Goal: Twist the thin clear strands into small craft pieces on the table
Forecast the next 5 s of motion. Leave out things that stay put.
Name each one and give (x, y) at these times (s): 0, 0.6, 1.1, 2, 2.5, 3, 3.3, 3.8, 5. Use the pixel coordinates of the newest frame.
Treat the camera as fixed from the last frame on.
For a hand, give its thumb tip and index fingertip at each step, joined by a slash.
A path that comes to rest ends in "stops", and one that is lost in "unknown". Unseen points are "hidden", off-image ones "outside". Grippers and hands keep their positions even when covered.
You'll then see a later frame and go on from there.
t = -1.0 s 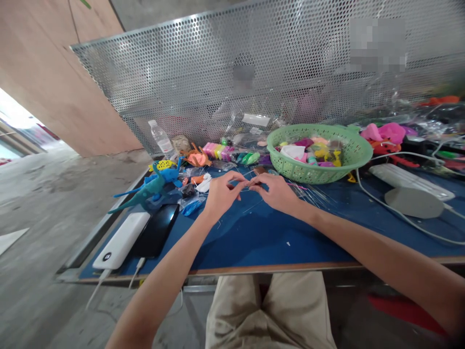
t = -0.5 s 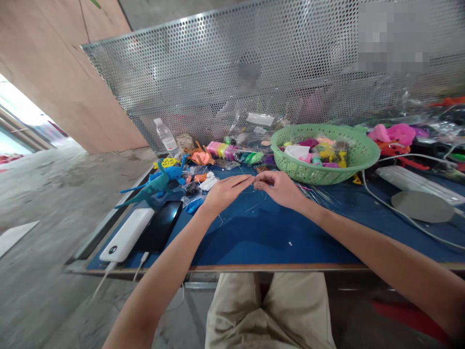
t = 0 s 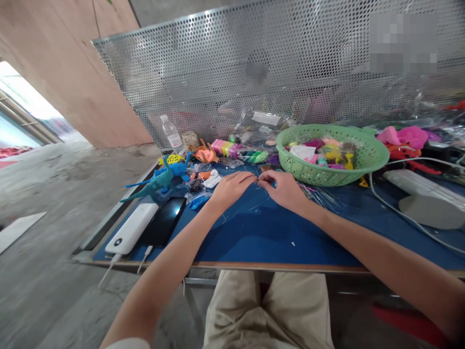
left hand: (249, 182)/(255, 179) (252, 183)/(255, 183) (258, 187)/(257, 186) (248, 182)/(257, 179) (255, 181)/(256, 182) (255, 187)/(256, 184) (255, 188)/(256, 185) (255, 179)/(254, 188) (251, 176)/(251, 173)

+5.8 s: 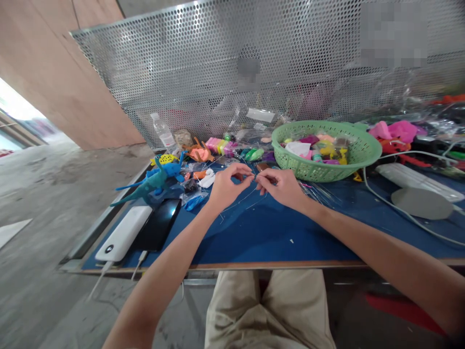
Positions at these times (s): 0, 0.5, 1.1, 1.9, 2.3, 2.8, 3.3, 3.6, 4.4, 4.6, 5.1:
left hand: (252, 177)/(251, 171) (248, 173)/(249, 172) (251, 177)/(251, 175) (245, 181)/(253, 179) (246, 178)/(253, 178) (249, 183)/(251, 185) (248, 185)/(253, 186) (252, 182)/(253, 182) (248, 182)/(255, 181) (248, 179)/(253, 180) (251, 186)/(252, 190)

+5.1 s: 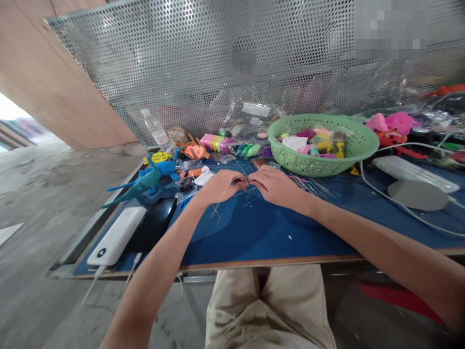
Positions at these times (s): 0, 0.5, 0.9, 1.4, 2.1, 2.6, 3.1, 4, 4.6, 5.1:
thin silvery wire strand: (247, 180) (253, 176) (252, 173) (248, 174) (255, 175) (253, 172) (250, 174) (251, 183) (249, 199) (247, 188)
left hand: (247, 183)/(249, 188) (244, 176)/(249, 180) (246, 173)/(248, 176) (244, 175)/(246, 177) (246, 175)/(245, 184) (251, 173)/(252, 171) (247, 174)/(248, 174) (250, 192)/(250, 195) (241, 187)/(231, 197) (238, 183)/(243, 189)
right hand: (252, 182)/(250, 185) (254, 177)/(256, 183) (254, 175)/(255, 179) (252, 176)/(250, 177) (265, 157)/(265, 160) (256, 168)/(255, 170) (256, 177)/(251, 179) (256, 175)/(255, 184) (275, 161)/(269, 150) (279, 189)/(264, 183)

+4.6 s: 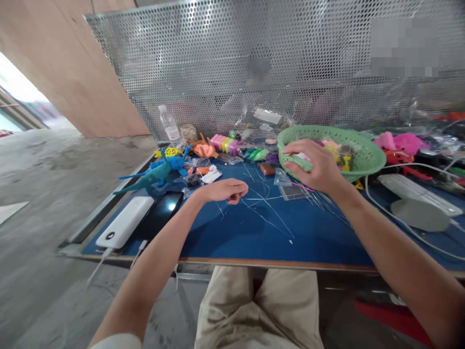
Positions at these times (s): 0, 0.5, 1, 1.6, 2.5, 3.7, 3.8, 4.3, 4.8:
thin silvery wire strand: (256, 199) (254, 189) (252, 195) (263, 187) (257, 176) (259, 176) (259, 176) (269, 173) (265, 177)
left hand: (250, 187)/(239, 196) (246, 183)/(250, 189) (251, 180)/(252, 184) (257, 182)/(259, 185) (256, 176)/(254, 177) (256, 173)/(255, 174) (256, 173)/(254, 173) (266, 175)/(265, 177) (264, 176)/(262, 178)
right hand: (286, 165)/(281, 155) (287, 192)/(275, 185) (262, 196)/(259, 195) (267, 177)/(261, 168) (265, 180)/(254, 169) (264, 177)/(257, 173) (264, 175)/(258, 173) (277, 164)/(270, 164) (267, 174)/(261, 176)

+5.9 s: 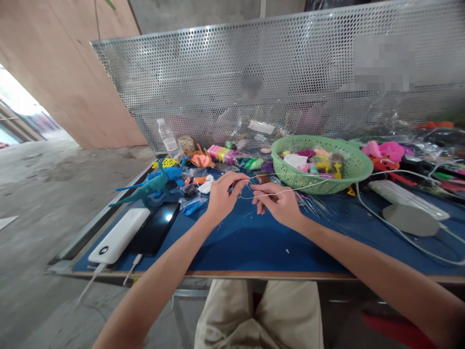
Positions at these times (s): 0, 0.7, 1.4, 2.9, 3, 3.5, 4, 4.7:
thin silvery wire strand: (258, 195) (255, 182) (254, 193) (259, 192) (260, 194) (267, 203) (263, 201) (255, 187)
left hand: (245, 181)/(248, 181) (253, 185)/(252, 194) (251, 186)/(254, 191) (256, 196)/(256, 204) (258, 201)/(256, 209) (258, 204)/(258, 209) (254, 198)/(255, 204) (254, 192)/(252, 200)
right hand: (255, 194)/(249, 189) (258, 202)/(250, 199) (256, 195)/(256, 198) (261, 192)/(259, 181) (264, 191)/(256, 184) (261, 192)/(257, 197) (262, 190)/(258, 192) (260, 191)/(255, 193)

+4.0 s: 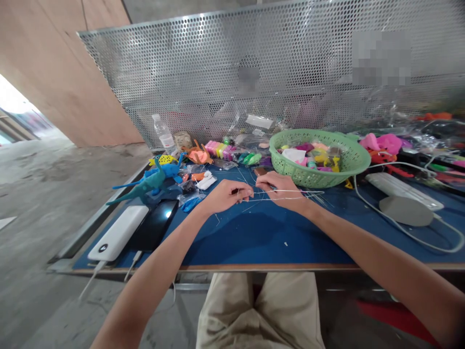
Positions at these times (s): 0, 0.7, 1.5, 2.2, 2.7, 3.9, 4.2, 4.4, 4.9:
thin silvery wire strand: (262, 196) (253, 182) (256, 186) (256, 185) (253, 179) (254, 178) (253, 177) (254, 177) (253, 184)
left hand: (252, 192)/(253, 198) (252, 187)/(250, 195) (254, 185)/(253, 189) (255, 181)/(253, 186) (248, 177)/(248, 181) (252, 184)/(253, 185) (252, 183)/(252, 181) (253, 182)/(253, 182) (254, 183)/(254, 190)
right hand: (260, 184)/(256, 187) (258, 186)/(253, 187) (256, 187)/(253, 187) (258, 184)/(257, 186) (258, 183)/(254, 188) (261, 186)/(257, 187) (260, 188)/(255, 189) (260, 188)/(254, 190) (257, 192)/(252, 195)

